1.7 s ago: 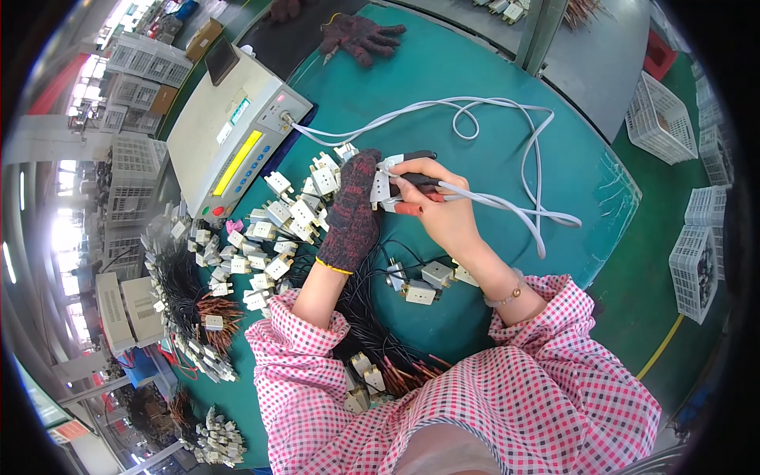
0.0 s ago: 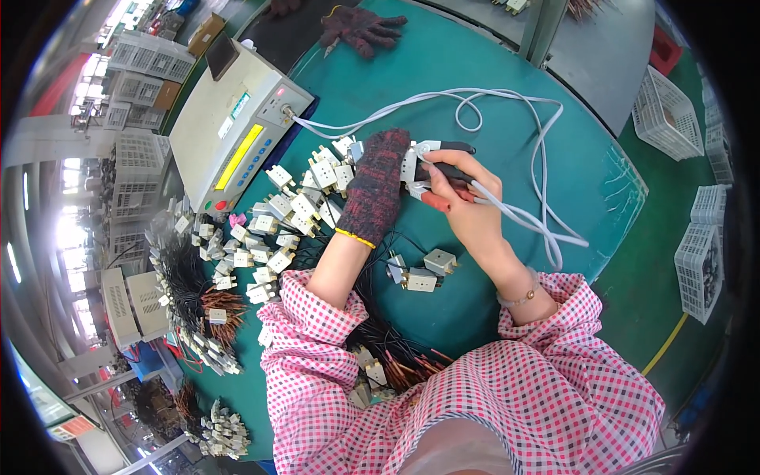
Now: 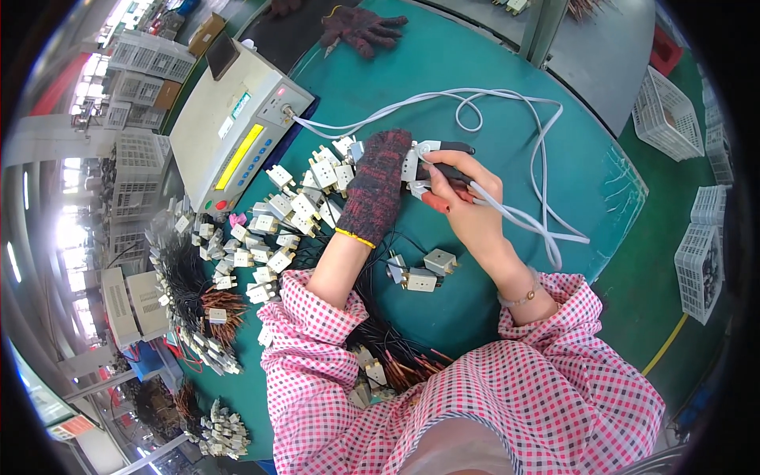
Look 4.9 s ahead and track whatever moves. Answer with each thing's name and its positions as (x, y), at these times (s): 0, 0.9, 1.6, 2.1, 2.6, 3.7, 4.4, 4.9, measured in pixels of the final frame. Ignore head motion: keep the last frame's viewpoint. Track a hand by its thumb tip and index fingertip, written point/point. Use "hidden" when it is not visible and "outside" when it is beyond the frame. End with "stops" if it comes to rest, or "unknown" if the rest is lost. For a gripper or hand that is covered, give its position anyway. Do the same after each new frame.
red and black test clips with grey leads: (439, 176) (449, 166) (487, 145) (483, 147) (449, 190) (445, 193) stops
white wired switch block: (410, 165) (418, 167) (389, 171) stops
white wired switch block: (439, 262) (439, 262) (428, 202) (396, 193) (396, 182) (405, 180) stops
left hand: (395, 172)/(402, 136) (407, 153)/(398, 136) (448, 219)/(432, 191) (408, 218)/(421, 165) (408, 197)/(412, 160) (413, 195)/(412, 168) (414, 194)/(414, 166) (417, 189)/(412, 162)
right hand: (432, 171)/(430, 159) (440, 157)/(436, 147) (487, 134)/(482, 125) (483, 134)/(478, 124) (439, 189)/(434, 179) (439, 197)/(430, 181) stops

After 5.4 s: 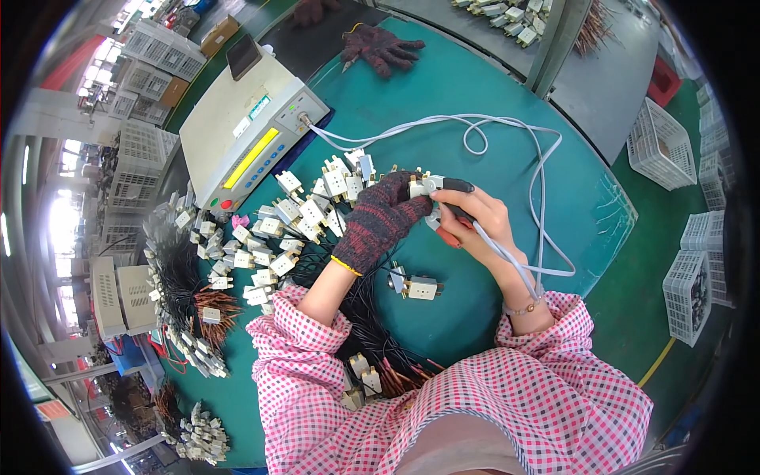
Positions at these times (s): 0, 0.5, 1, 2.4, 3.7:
red and black test clips with grey leads: (449, 209) (443, 206) (451, 200) (417, 239) (424, 233)
white wired switch block: (422, 289) (422, 289) hidden (393, 227) (399, 271)
white wired switch block: (397, 279) (397, 279) (397, 279) (397, 279) (420, 313)
left hand: (424, 201)/(422, 180) (425, 199)/(421, 184) (440, 280)/(439, 266) (378, 205)/(383, 182) (440, 324)/(415, 283)
right hand: (444, 211)/(438, 194) (435, 203)/(431, 191) (443, 192)/(438, 182) (411, 235)/(407, 223) (415, 217)/(409, 209)

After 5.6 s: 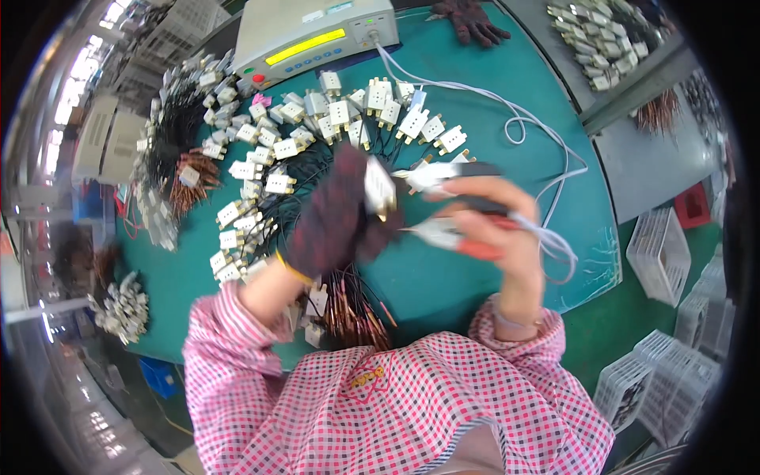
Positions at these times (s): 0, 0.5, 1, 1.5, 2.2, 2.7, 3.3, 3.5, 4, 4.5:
red and black test clips with grey leads: (463, 210) (565, 129) (520, 159) stops
bundle of black wires with white blocks and copper tips: (321, 184) (321, 184) (321, 184) (341, 218) (348, 227) (353, 209) (358, 197) (368, 186) (364, 188) (355, 192)
left hand: (383, 184)/(387, 179) (374, 345)/(353, 320) (421, 301)/(412, 278) (370, 306)/(337, 277) (322, 296)/(289, 274) (296, 281)/(273, 251) (297, 251)/(284, 238) (313, 240)/(296, 229) (302, 226)/(282, 204) (365, 291)/(358, 270)
right hand: (455, 216)/(445, 191) (585, 99)/(568, 105) (433, 219)/(429, 226) (373, 249)/(371, 244) (334, 213)/(320, 246) (342, 205)/(332, 240) (347, 197)/(337, 238) (355, 188)/(345, 229) (352, 197)/(333, 235) (349, 211)/(326, 237)

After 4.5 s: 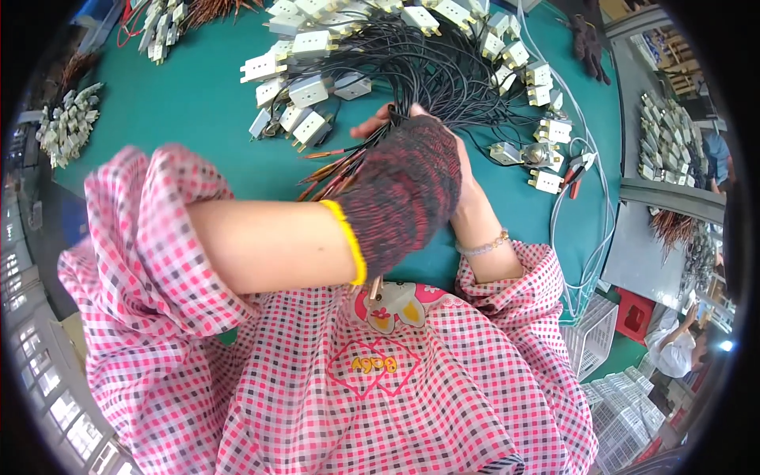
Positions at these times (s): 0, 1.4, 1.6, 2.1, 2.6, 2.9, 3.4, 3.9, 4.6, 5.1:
left hand: (397, 196)/(398, 169) (398, 196)/(401, 175) (386, 198)/(396, 178) (342, 187)/(339, 191) (334, 143)/(336, 116) (383, 147)/(394, 127) (415, 147)/(402, 123) (416, 151)/(385, 136) (395, 139)/(398, 138) (376, 125)/(364, 134)
right hand: (415, 105)/(369, 116) (418, 115)/(384, 104) (419, 112)/(386, 99) (427, 122)/(389, 106) (415, 125)/(385, 103) (432, 107)/(385, 97) (428, 102)/(387, 97) (414, 112)/(412, 94) (436, 116)/(420, 101) (446, 127)/(409, 106)

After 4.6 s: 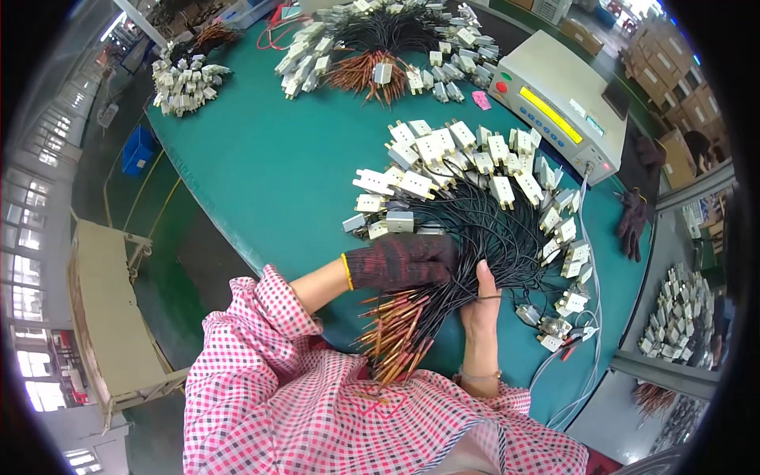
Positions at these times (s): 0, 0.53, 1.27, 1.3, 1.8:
bundle of black wires with white blocks and copper tips: (481, 237) (479, 240) (487, 234) (492, 235) (499, 247)
left hand: (445, 272)/(447, 270) (435, 255)/(424, 257) (476, 313)/(464, 269) (478, 312)/(468, 269) (475, 318)/(464, 281)
right hand: (482, 262)/(476, 243) (485, 277)/(466, 247) (503, 260)/(488, 261) (505, 261)/(490, 261) (507, 279)/(490, 281)

